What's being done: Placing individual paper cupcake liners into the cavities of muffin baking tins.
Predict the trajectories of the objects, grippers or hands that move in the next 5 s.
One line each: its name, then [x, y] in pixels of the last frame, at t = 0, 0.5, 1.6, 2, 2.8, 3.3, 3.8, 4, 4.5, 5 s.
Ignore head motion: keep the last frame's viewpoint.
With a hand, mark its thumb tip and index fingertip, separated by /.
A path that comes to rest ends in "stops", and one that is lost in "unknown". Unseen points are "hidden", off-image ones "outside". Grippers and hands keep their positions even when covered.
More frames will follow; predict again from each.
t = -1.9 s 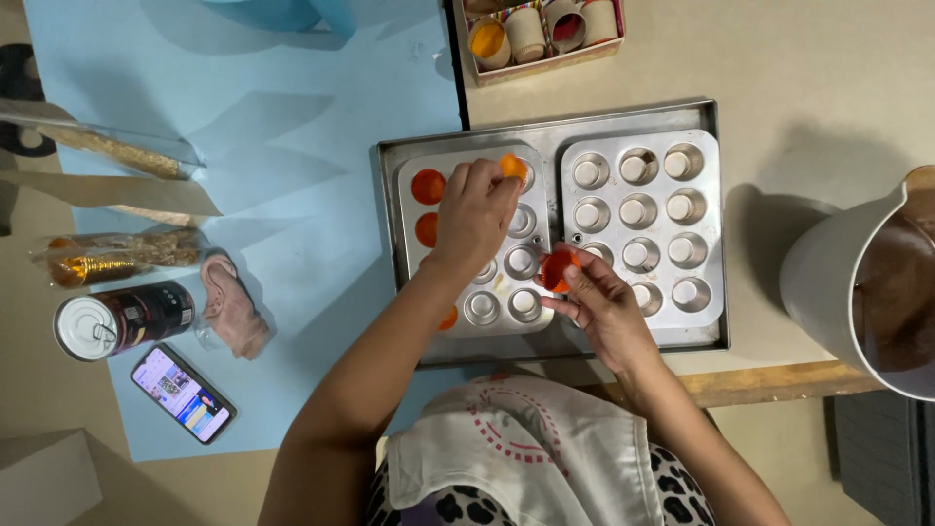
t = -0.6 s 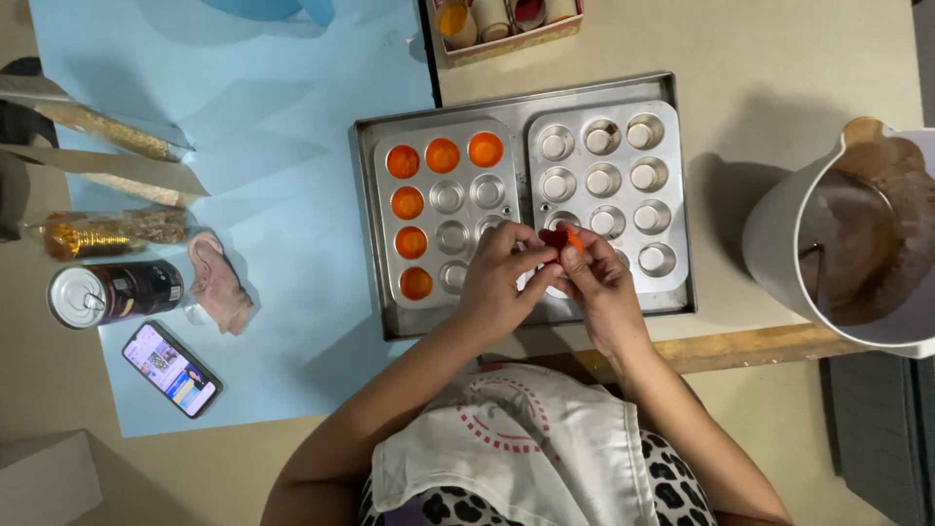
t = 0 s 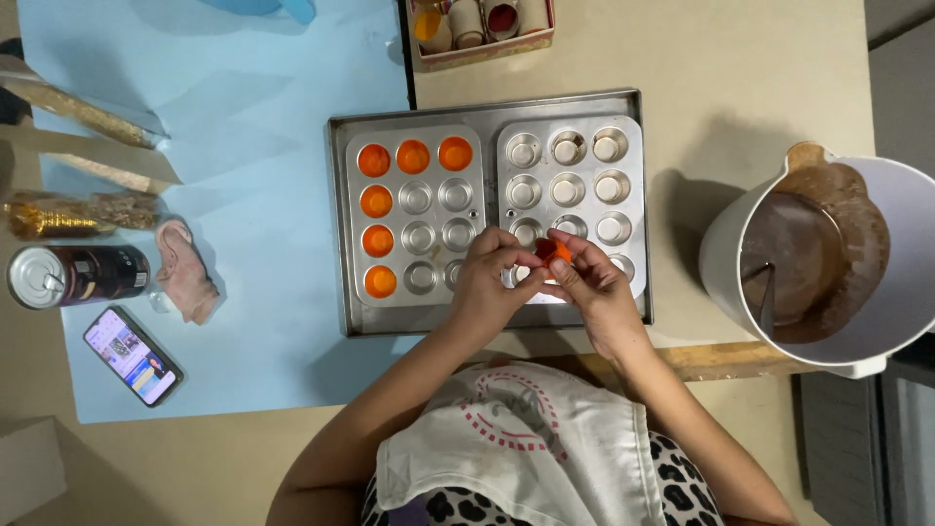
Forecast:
stack of orange paper liners: [552, 253] [561, 229] [578, 212] [579, 219] [593, 220] [603, 223] [604, 215] [605, 209] [603, 213] [600, 216]
orange paper cupcake liner: hidden hidden hidden hidden [574, 172] [574, 141] [576, 133] stops
left hand: [544, 273]/[536, 265] [520, 168]/[514, 167] [576, 232]/[568, 223] [572, 237]/[567, 234] [571, 192]/[560, 187] [575, 165]/[565, 157] [590, 191]/[588, 181] [596, 227]/[594, 220] [592, 231]/[588, 223] [589, 234]/[586, 227]
right hand: [553, 260]/[553, 231] [574, 226]/[564, 213] [588, 216]/[584, 200] [581, 226]/[578, 205] [603, 216]/[592, 203] [615, 218]/[603, 207] [617, 207]/[606, 197] [609, 209]/[600, 196] [603, 217]/[597, 201] [595, 222]/[597, 196]

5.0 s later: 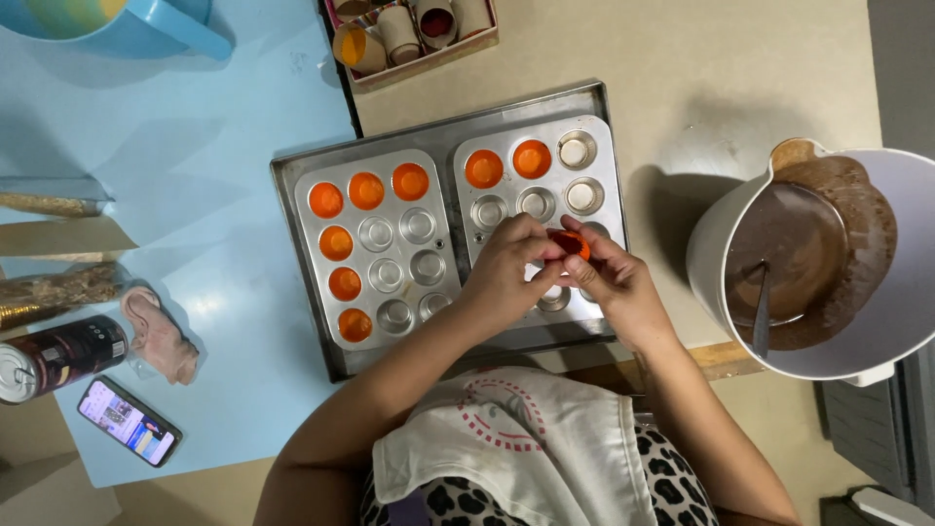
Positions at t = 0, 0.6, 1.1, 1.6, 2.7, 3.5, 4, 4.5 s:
stack of orange paper liners: [570, 245] [569, 245] [571, 248] [569, 250] [571, 261] [558, 257] [581, 254] [591, 258]
orange paper cupcake liner: hidden hidden hidden hidden hidden hidden [547, 203] [581, 148]
right hand: [563, 258]/[565, 222] [561, 262]/[563, 222] [565, 262]/[564, 224] [571, 259]/[566, 223] [573, 272]/[564, 229] [560, 273]/[557, 239] [583, 262]/[581, 232] [593, 265]/[592, 236]

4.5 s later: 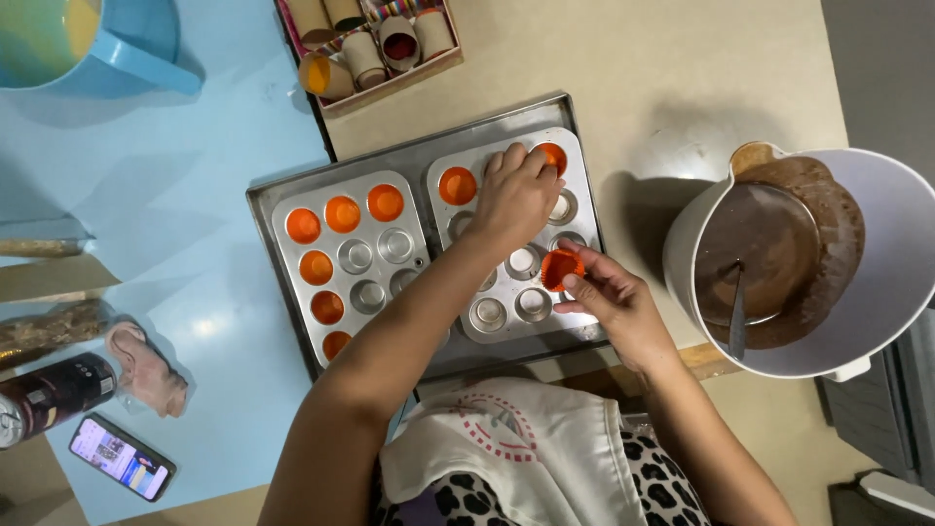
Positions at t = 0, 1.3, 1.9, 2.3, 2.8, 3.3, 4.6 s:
stack of orange paper liners: [562, 269] [525, 280] [504, 297] [502, 301] stops
orange paper cupcake liner: hidden hidden hidden [348, 256] [322, 264] [362, 300] [355, 308]
left hand: [561, 180]/[551, 176] [519, 297]/[512, 292] [359, 272]/[352, 271] [363, 267]/[344, 268] [336, 282]/[333, 274] [377, 316]/[370, 306] [377, 288]/[373, 275]
right hand: [563, 276]/[563, 247] [523, 296]/[523, 254] [509, 306]/[505, 271] [504, 311]/[500, 274] stops

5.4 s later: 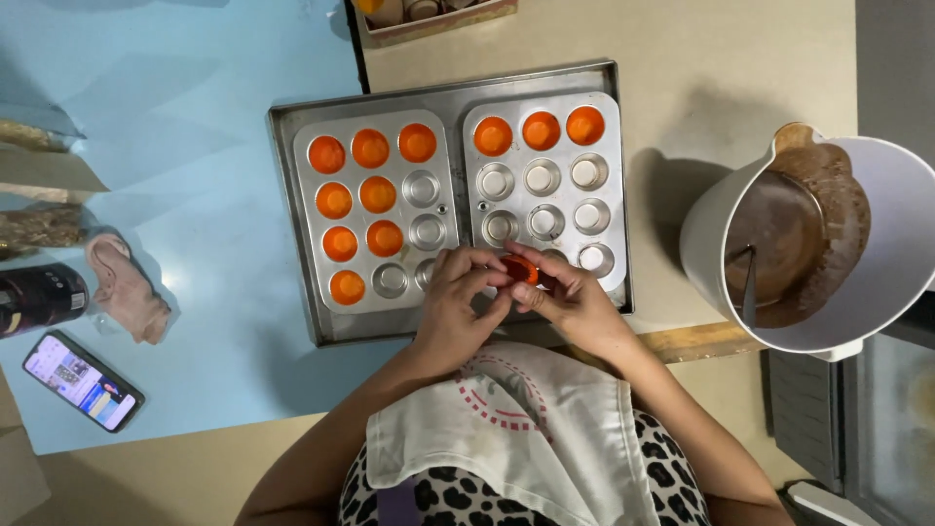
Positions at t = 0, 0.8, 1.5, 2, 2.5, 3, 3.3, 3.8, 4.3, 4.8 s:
stack of orange paper liners: [519, 272] [517, 295] [514, 298] [515, 293] [513, 279] [498, 296] [515, 296] [524, 290] [524, 291] [520, 297]
orange paper cupcake liner: hidden hidden hidden hidden [449, 292] [446, 298] [459, 285] [475, 289] [468, 297] [385, 284]
left hand: [512, 286]/[507, 282] [517, 319]/[517, 307] [518, 314]/[515, 305] [503, 296]/[504, 288] [463, 302]/[450, 301] [473, 304]/[454, 306] [477, 302]/[475, 296] [474, 309]/[481, 299] [459, 287]/[450, 282] [379, 282]/[372, 281]
right hand: [513, 290]/[510, 241] [526, 297]/[508, 260] [524, 297]/[505, 262] [521, 299]/[508, 261] [519, 283]/[512, 253] [491, 290]/[482, 272] [486, 293]/[491, 292] [498, 288]/[503, 286] [496, 292]/[500, 290] [489, 295]/[491, 293]

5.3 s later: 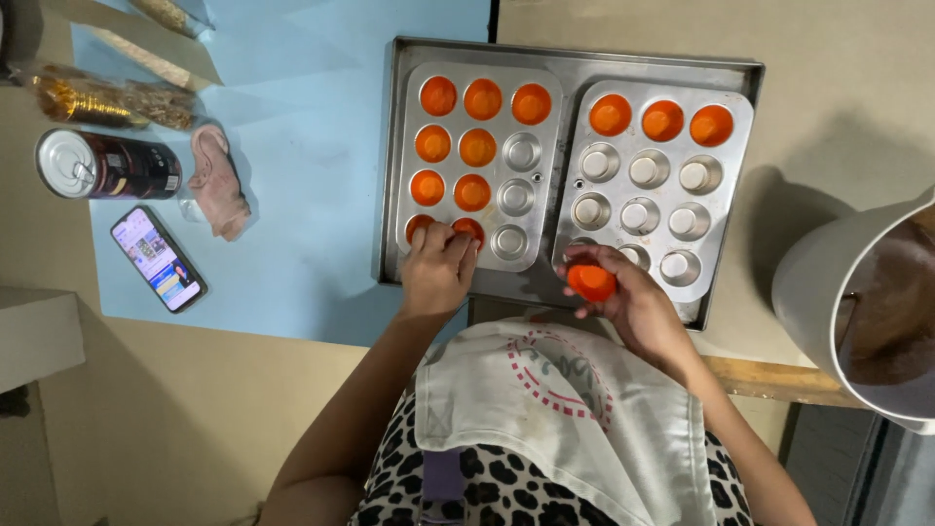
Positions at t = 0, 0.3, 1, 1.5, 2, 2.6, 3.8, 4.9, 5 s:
stack of orange paper liners: [590, 282] [584, 275] [600, 269] [615, 264] [619, 261] [612, 256] stops
orange paper cupcake liner: hidden hidden hidden hidden hidden [536, 187] [524, 152] stops
orange paper cupcake liner: hidden hidden hidden hidden hidden hidden hidden [565, 229] [529, 209]
left hand: [476, 242]/[468, 241] [546, 274]/[549, 264] [597, 370]/[623, 361] [637, 395]/[638, 358] [612, 284]/[608, 278] [545, 209]/[533, 207] [535, 177]/[525, 167] [556, 236]/[549, 231] [531, 224]/[529, 219]
right hand: [602, 255]/[568, 251] [610, 265]/[574, 239] [624, 284]/[605, 247] [640, 282]/[618, 244] [623, 283]/[618, 240] [621, 265]/[612, 237] [615, 268]/[606, 243] [619, 256]/[610, 229] [617, 258]/[609, 232]

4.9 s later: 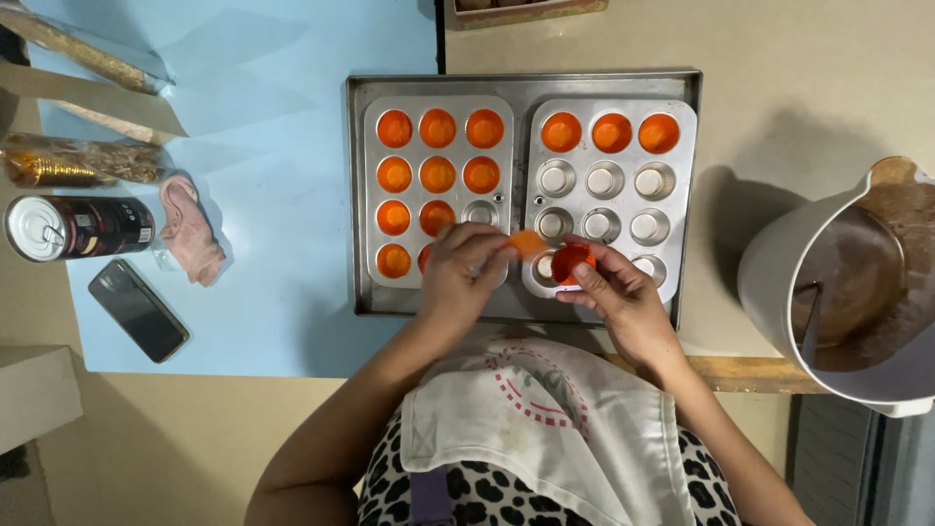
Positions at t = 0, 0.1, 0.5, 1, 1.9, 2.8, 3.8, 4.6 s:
stack of orange paper liners: [571, 264] [570, 265] [566, 269] [569, 268] [558, 280] stops
orange paper cupcake liner: [526, 243] [491, 226] [482, 214] stops
orange paper cupcake liner: hidden hidden hidden hidden [438, 258] [480, 260] stops
left hand: [517, 251]/[510, 246] [494, 241]/[492, 235] [499, 241]/[486, 224] [438, 243]/[439, 232] [445, 270]/[434, 270] [482, 272]/[485, 271] [490, 280]/[487, 274] [493, 278]/[491, 260]
right hand: [579, 265]/[571, 239] [579, 266]/[571, 241] [572, 273]/[567, 245] [578, 272]/[569, 246] [567, 284]/[558, 257] stops

